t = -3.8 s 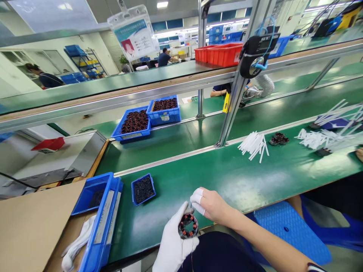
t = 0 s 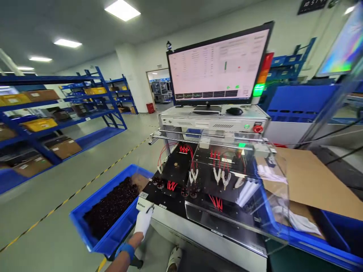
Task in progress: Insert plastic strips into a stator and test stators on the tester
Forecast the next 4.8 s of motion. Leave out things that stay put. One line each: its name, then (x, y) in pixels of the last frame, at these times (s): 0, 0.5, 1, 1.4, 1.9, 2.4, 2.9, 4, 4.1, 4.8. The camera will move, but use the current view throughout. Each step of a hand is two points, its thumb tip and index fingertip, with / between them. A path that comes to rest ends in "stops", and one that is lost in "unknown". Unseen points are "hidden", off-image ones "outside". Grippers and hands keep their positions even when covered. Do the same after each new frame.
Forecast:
copper-wound stator: (161, 184) (158, 182) (174, 163) stops

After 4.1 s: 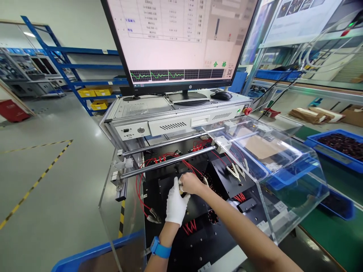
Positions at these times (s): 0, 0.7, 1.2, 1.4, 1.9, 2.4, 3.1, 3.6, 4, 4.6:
white test clip with red wires: (203, 192) (203, 192) (204, 186) (204, 178) (191, 190) (186, 191) stops
white test clip with red wires: (206, 187) (206, 187) hidden hidden hidden (199, 180) (200, 188) (196, 188) (198, 187) (195, 195)
white test clip with red wires: (154, 217) (154, 217) (154, 217) (154, 217) (154, 217) (154, 217) (154, 217) (154, 217) (154, 217) (168, 214)
left hand: (186, 194)/(175, 178) (185, 199)/(174, 183) (178, 204)/(184, 200) (182, 202)/(184, 200) (187, 202)/(188, 201) (184, 201)/(185, 198) (186, 202)/(186, 200) (186, 203)/(187, 200) (182, 208)/(185, 204) (166, 208)/(163, 204)
right hand: (184, 186)/(183, 188) (181, 190)/(181, 185) (198, 181)/(197, 171) (201, 182)/(202, 171) (189, 178)/(187, 172) (195, 180)/(195, 173) (197, 181)/(199, 177) (193, 180)/(198, 180) (196, 179)/(199, 177) (197, 195)/(195, 185)

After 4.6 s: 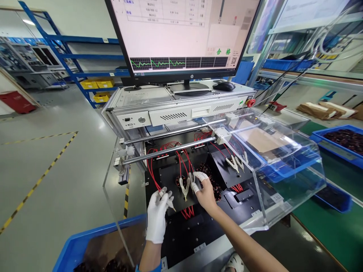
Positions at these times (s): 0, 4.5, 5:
right hand: (195, 184)/(193, 174) (349, 190)/(341, 185) (327, 189)/(321, 188)

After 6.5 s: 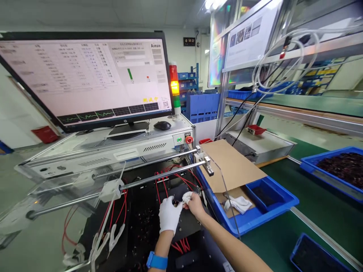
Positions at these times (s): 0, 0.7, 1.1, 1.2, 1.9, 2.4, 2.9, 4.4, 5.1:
left hand: (180, 203)/(173, 197) (179, 206)/(177, 196) (179, 206)/(176, 196) (179, 207)/(176, 196) (179, 207)/(177, 196) (179, 207)/(178, 196) (179, 207)/(177, 196) stops
right hand: (182, 196)/(184, 198) (179, 189)/(179, 191) (179, 191)/(178, 191) (180, 191)/(178, 191) (180, 192)/(178, 192) (181, 192)/(179, 191) (179, 196)/(175, 193) (178, 199)/(174, 201) (176, 203)/(175, 199)

